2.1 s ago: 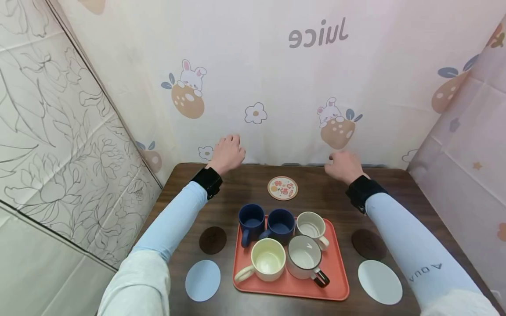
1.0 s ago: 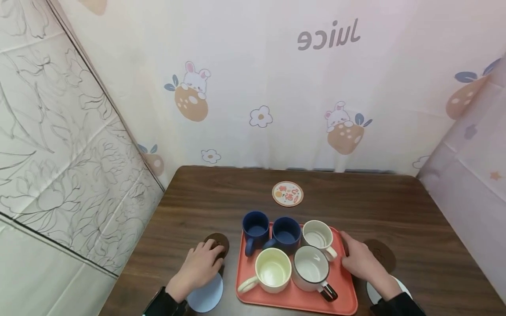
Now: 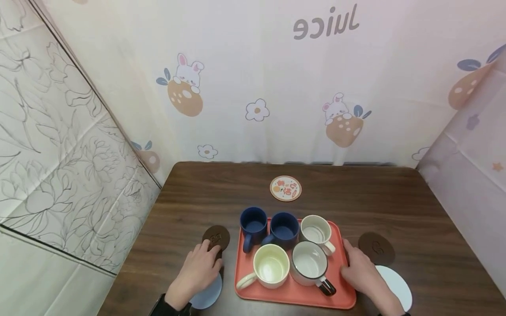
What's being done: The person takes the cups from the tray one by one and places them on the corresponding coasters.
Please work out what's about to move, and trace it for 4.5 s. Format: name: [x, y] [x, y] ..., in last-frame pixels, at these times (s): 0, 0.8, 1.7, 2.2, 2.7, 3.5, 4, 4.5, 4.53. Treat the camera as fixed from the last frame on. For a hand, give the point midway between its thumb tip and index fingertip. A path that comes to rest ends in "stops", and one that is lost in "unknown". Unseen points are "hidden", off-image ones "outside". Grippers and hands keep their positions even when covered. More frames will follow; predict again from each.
brown smiley coaster: [216, 238] [219, 235] [231, 218] [240, 205] [246, 197] [250, 190] stops
left hand: [227, 256] [225, 257] [238, 240] [245, 226] [248, 216] [254, 208] [255, 207] [250, 207] [250, 208]

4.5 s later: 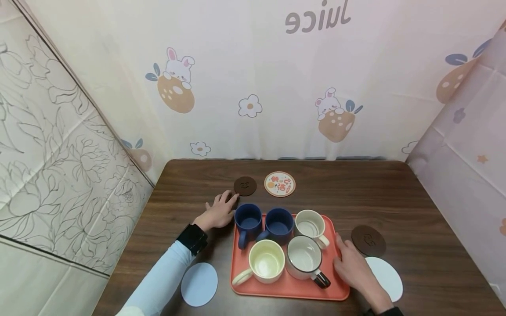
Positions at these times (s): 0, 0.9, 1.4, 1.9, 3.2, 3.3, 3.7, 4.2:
light blue round coaster: [199, 284] [199, 284] [199, 284] [200, 282] [204, 254] [204, 253] stops
left hand: [244, 205] [241, 251] [234, 256] [219, 294] [214, 265] [215, 263] [221, 281] [223, 281]

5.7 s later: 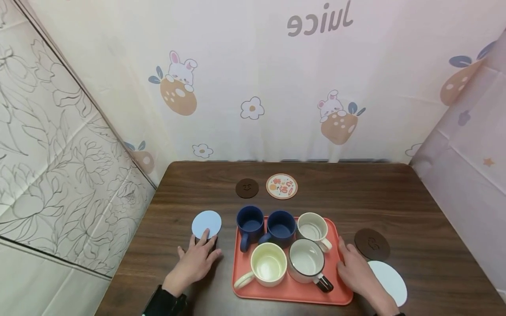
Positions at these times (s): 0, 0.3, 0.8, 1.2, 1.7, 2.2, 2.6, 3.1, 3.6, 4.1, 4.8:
light blue round coaster: [206, 225] [206, 220] [208, 214] [209, 208] [211, 201] [212, 196] [212, 193] stops
left hand: [226, 246] [225, 240] [225, 233] [226, 227] [228, 217] [229, 211] [230, 207] [230, 204] [231, 205] [234, 238] [244, 266]
right hand: [348, 249] [347, 250] [347, 250] [348, 250] [347, 250] [347, 250] [347, 250] [347, 250] [347, 251] [347, 251] [378, 250]

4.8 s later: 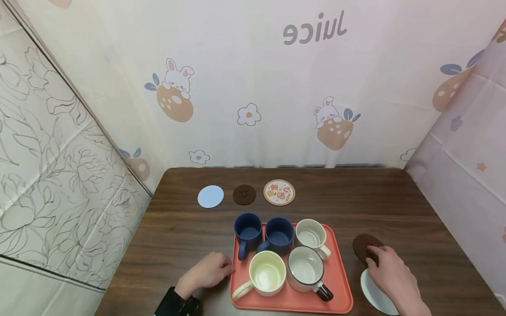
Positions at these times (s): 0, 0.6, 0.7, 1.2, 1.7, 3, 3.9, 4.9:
brown smiley coaster: [369, 249] [362, 244] [362, 244] [360, 241] [356, 235] [334, 210] [322, 197] [319, 194]
right hand: [376, 255] [372, 255] [372, 255] [372, 257] [368, 254] [347, 226] [335, 214] [333, 209]

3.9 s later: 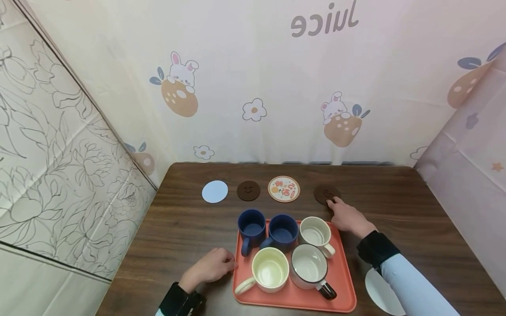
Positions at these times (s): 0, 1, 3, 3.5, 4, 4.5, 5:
white round coaster: [387, 291] [387, 291] [387, 284] [386, 276] [382, 261] [382, 259] [382, 254]
right hand: [341, 212] [338, 208] [389, 290] [396, 290] [390, 272] [394, 274] [393, 266]

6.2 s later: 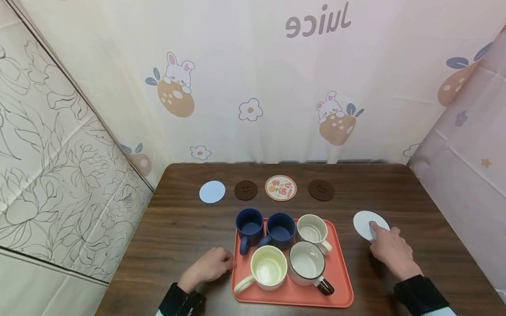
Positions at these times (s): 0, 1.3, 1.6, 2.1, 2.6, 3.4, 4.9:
white round coaster: [372, 226] [363, 202] [360, 198] [358, 193] stops
left hand: [243, 269] [243, 269] [242, 268] [243, 268] [243, 268] [254, 249] [250, 248]
right hand: [382, 235] [375, 210] [372, 205] [370, 199] [369, 201] [345, 247] [345, 246]

